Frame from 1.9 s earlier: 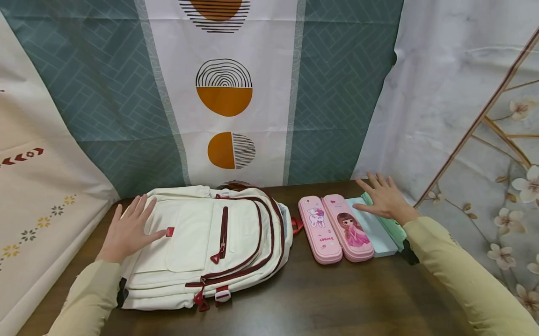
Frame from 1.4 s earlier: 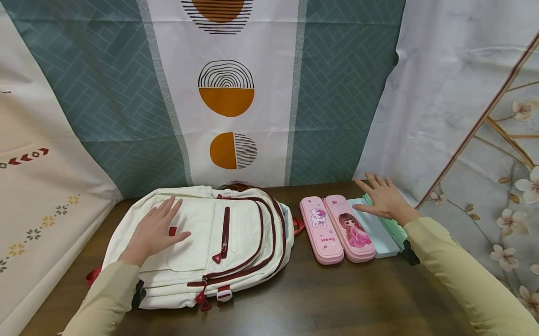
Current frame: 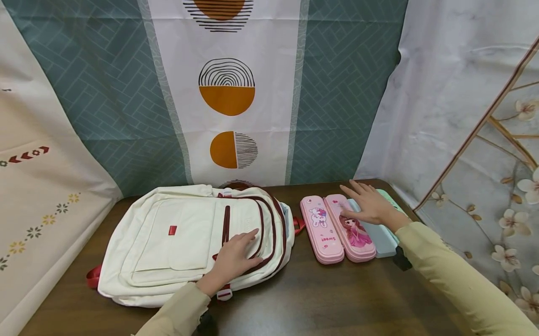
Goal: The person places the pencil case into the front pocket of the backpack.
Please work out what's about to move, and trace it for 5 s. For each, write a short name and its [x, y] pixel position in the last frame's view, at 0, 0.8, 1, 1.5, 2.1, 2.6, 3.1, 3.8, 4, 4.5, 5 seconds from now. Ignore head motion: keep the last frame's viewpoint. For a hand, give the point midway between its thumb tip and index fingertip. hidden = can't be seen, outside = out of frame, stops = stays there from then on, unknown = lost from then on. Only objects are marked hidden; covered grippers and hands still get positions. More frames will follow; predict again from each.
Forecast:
left hand: [258, 245] [248, 237] [240, 229] [203, 219] [183, 228] [179, 232] [178, 238] [189, 240] [192, 242] [188, 244] [183, 237]
right hand: [340, 200] [340, 205] [338, 207] [325, 216] [317, 226] [318, 229] [318, 236] [319, 240] [319, 239] [320, 239] [327, 231]

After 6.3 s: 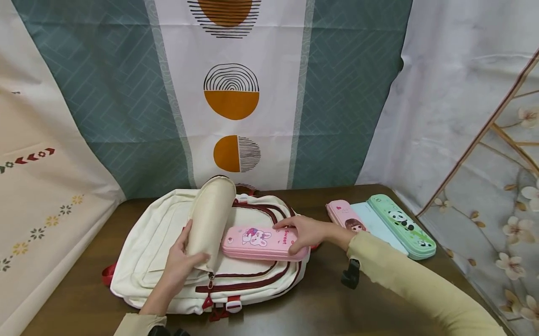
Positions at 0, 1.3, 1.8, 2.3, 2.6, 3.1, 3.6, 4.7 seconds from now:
pink bunny pencil case: [264, 242] [247, 249] [246, 249] [242, 249] [238, 249] stops
right hand: [278, 242] [258, 238] [269, 243] [260, 246] [251, 247] [242, 248] [237, 251] [335, 218]

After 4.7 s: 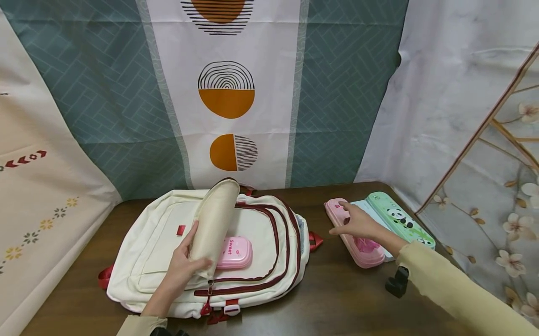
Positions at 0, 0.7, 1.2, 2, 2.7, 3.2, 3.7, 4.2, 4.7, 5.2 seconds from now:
pink princess pencil case: [355, 238] [353, 230] [344, 234] [341, 223] [303, 208] [269, 218] [259, 221] [254, 220] [253, 220] [250, 222]
right hand: [333, 217] [361, 243] [353, 245] [351, 232] [318, 213] [288, 221] [273, 220] [270, 215] [278, 217] [266, 220]

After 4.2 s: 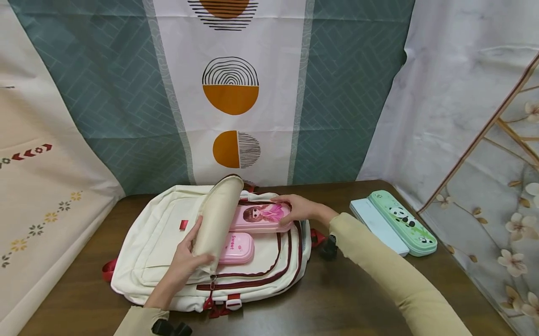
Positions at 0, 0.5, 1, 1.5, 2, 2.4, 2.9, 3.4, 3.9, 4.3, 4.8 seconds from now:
pink princess pencil case: [257, 217] [256, 216] [253, 218] [248, 218] stops
light blue pencil box: [380, 227] [380, 227] [380, 227] [380, 227] [380, 227] [380, 227] [380, 227] [380, 227] [380, 227] [373, 224] [369, 231]
right hand: [272, 212] [281, 214] [268, 217] [259, 219] [254, 219] [248, 219] [250, 218] [316, 203] [377, 235] [375, 240] [376, 246]

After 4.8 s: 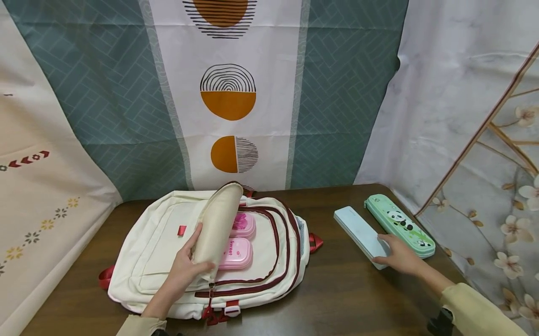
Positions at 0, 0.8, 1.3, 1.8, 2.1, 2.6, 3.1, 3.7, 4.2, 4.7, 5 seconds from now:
light blue pencil box: [362, 235] [360, 233] [322, 217] [280, 238] [266, 244] [256, 241] [246, 242] stops
left hand: [205, 243] [205, 240] [202, 240] [201, 236] [201, 234] [204, 230] [205, 231] [206, 233] stops
right hand: [373, 250] [375, 246] [340, 228] [303, 241] [291, 241] [281, 239] [264, 240] [254, 244] [264, 242] stops

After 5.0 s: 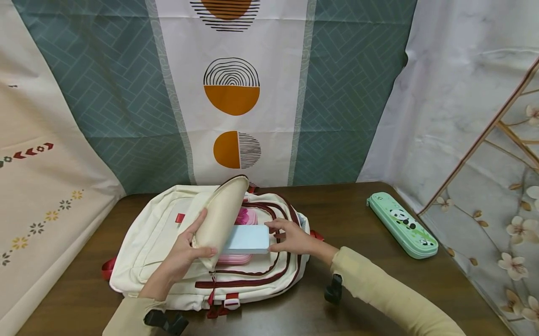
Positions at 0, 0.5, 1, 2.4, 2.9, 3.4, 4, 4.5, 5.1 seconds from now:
light blue pencil box: [243, 239] [238, 239] [235, 250] [239, 242] stops
green panda pencil case: [403, 224] [403, 224] [403, 224] [403, 224] [403, 224] [399, 222] [399, 222] [400, 221] [354, 197]
right hand: [263, 237] [249, 238] [239, 250] [269, 225] [361, 205] [403, 229] [407, 233] [407, 230] [364, 206]

